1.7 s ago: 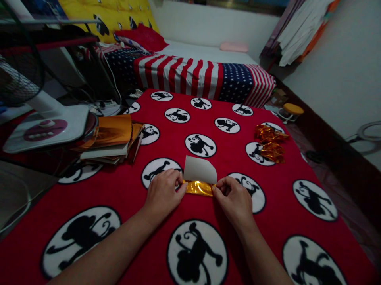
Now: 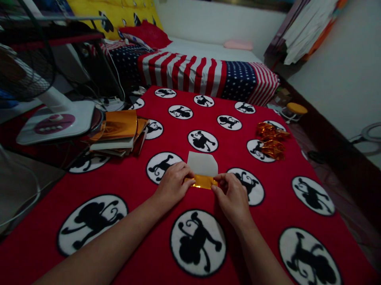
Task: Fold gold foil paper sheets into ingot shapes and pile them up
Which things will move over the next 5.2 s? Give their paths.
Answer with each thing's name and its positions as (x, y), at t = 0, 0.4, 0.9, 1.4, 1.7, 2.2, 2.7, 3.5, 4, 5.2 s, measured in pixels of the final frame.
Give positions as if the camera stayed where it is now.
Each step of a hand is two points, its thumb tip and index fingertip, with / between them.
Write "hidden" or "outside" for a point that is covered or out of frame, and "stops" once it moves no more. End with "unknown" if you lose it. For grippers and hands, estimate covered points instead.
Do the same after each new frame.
left hand: (193, 179)/(194, 180) (206, 185)/(193, 177) (186, 181)/(192, 178) (185, 181)/(191, 179) (193, 181)/(191, 179) (191, 183)/(191, 178) (182, 180)/(192, 179) (190, 177)/(191, 178) (197, 178)/(191, 178) (187, 179)/(193, 177)
right hand: (216, 185)/(216, 180) (217, 186)/(216, 180) (216, 185)/(216, 180) (206, 184)/(215, 180) (219, 187)/(216, 180) (213, 184)/(216, 181) (220, 189)/(217, 180) (217, 180)/(220, 179) (203, 175)/(217, 172) (222, 184)/(222, 174)

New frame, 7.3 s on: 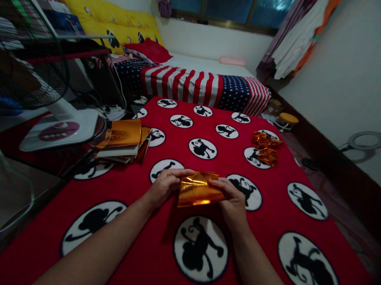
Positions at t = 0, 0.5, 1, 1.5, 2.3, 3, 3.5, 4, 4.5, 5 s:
left hand: (184, 183)/(195, 174) (187, 180)/(196, 174) (193, 189)/(197, 179) (195, 192)/(200, 182) (196, 190)/(199, 184) (195, 190)/(196, 184) (194, 187)/(194, 187) (194, 188)/(194, 188) stops
right hand: (213, 190)/(209, 183) (224, 187)/(213, 182) (210, 190)/(211, 180) (206, 193)/(204, 185) (208, 190)/(207, 186) (212, 189)/(210, 187) (213, 188)/(213, 188) (214, 188)/(218, 176) (212, 191)/(215, 175) (213, 192)/(215, 180)

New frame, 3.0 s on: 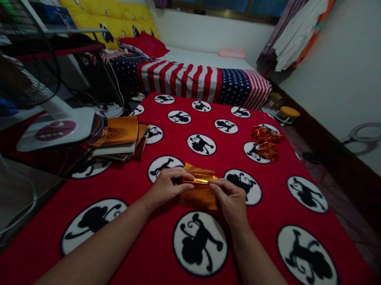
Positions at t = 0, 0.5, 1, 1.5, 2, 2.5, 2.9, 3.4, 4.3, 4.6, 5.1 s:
left hand: (194, 186)/(195, 180) (193, 183)/(193, 183) (193, 184)/(193, 184) (192, 187)/(194, 186) (192, 186)/(194, 187) (193, 187)/(195, 168) (193, 188)/(192, 177) stops
right hand: (211, 184)/(209, 183) (211, 184)/(212, 184) (212, 184)/(216, 171) (211, 186)/(213, 171) (211, 187)/(214, 175) (211, 187)/(214, 178) stops

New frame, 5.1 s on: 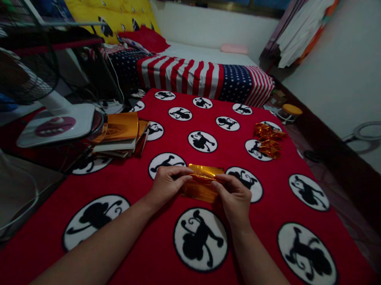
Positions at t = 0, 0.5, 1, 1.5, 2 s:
left hand: (191, 176)/(193, 172) (191, 175)/(193, 176) (190, 176)/(194, 177) (189, 175)/(191, 176) (200, 182)/(200, 180)
right hand: (214, 181)/(216, 177) (214, 181)/(217, 178) (213, 181)/(215, 180) (214, 180)/(215, 184) (211, 183)/(212, 187)

